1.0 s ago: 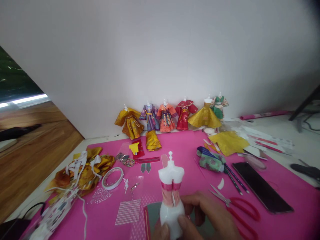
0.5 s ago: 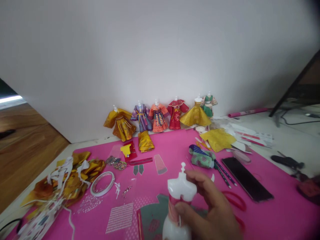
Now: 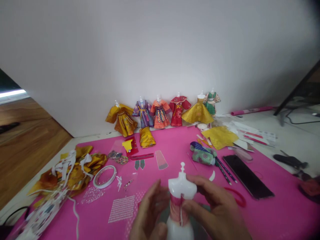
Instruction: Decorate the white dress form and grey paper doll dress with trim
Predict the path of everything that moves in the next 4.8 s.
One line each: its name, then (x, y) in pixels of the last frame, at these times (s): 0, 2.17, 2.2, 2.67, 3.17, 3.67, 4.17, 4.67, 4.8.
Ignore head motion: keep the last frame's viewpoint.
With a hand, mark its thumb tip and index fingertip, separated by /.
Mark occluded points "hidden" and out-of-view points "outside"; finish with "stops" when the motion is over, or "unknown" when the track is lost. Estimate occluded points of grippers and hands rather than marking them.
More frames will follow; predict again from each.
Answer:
white miniature dress form with pink bodice: (181, 209) (181, 173) (182, 168) (179, 150) stops
grey doll dress with pink trim: (165, 217) (165, 217) (165, 217) (174, 220) (177, 218) (176, 219) (177, 218) (181, 225) (184, 221)
left hand: (169, 223)/(164, 185) (153, 198)/(149, 187) (153, 198)/(149, 187) (146, 205)/(147, 211) outside/(172, 237) outside (168, 238)/outside (167, 198)/(168, 200) (178, 216)/(176, 200)
right hand: (186, 200)/(182, 180) (175, 179)/(180, 169) (176, 172)/(183, 165) (176, 155)/(182, 148) (181, 158)/(183, 148) (209, 233)/(201, 234) (200, 232)/outside (198, 196)/(197, 205) (196, 193)/(195, 202)

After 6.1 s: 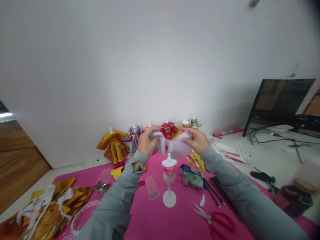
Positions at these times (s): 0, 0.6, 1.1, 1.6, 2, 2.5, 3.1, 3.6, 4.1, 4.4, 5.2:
grey doll dress with pink trim: (172, 142) (177, 162) (176, 168) (170, 171) stops
left hand: (162, 132)/(161, 130) (157, 158)/(162, 148) (166, 177)/(174, 170) (155, 173)/(159, 170) (162, 161)/(165, 161) (164, 163)/(167, 160) (169, 166)/(169, 158) (170, 174)/(169, 157) (165, 160)/(167, 160) (167, 161)/(168, 162) (158, 171)/(159, 175)
right hand: (180, 135)/(180, 130) (184, 157)/(181, 156) (183, 175)/(176, 173) (185, 186)/(176, 181) (180, 156)/(174, 157) (173, 163)/(171, 159) (174, 165)/(174, 159) stops

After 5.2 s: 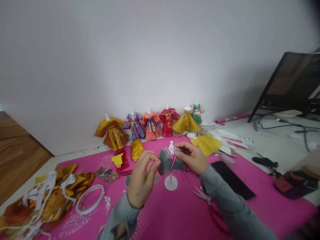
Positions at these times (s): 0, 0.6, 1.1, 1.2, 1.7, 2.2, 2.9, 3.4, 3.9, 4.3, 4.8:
left hand: (157, 159)/(159, 164) (174, 157)/(170, 147) (174, 157)/(172, 147) (174, 157)/(172, 148) (173, 158)/(173, 148) (175, 161)/(170, 146) (169, 159)/(170, 143) (171, 158)/(172, 144) (173, 162)/(171, 143) (171, 161)/(172, 145) (171, 156)/(171, 145)
right hand: (174, 153)/(174, 148) (175, 151)/(174, 145) (168, 148)/(167, 149) (168, 148)/(166, 149) (169, 149)/(166, 148) (186, 144)/(184, 144) (176, 162)/(173, 147) (172, 163)/(172, 144) (173, 162)/(171, 144) (173, 163)/(172, 144) (176, 159)/(172, 147)

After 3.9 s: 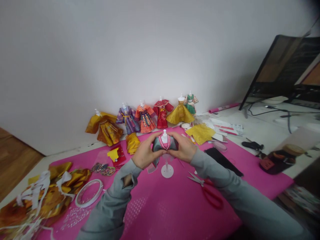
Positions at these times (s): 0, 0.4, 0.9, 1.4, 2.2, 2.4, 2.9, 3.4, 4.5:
left hand: (166, 151)/(164, 133) (165, 151)/(164, 135) (164, 146)/(164, 136) (164, 145)/(163, 136) (164, 145)/(163, 136) (164, 144)/(163, 136) (166, 149)/(164, 135) (162, 148)/(161, 134) (163, 149)/(161, 136)
right hand: (166, 151)/(164, 135) (166, 152)/(164, 134) (168, 148)/(165, 138) (165, 154)/(166, 133) (176, 157)/(172, 158) (172, 156)/(168, 157) (171, 153)/(166, 155) (177, 157)/(172, 154) (169, 156)/(172, 161)

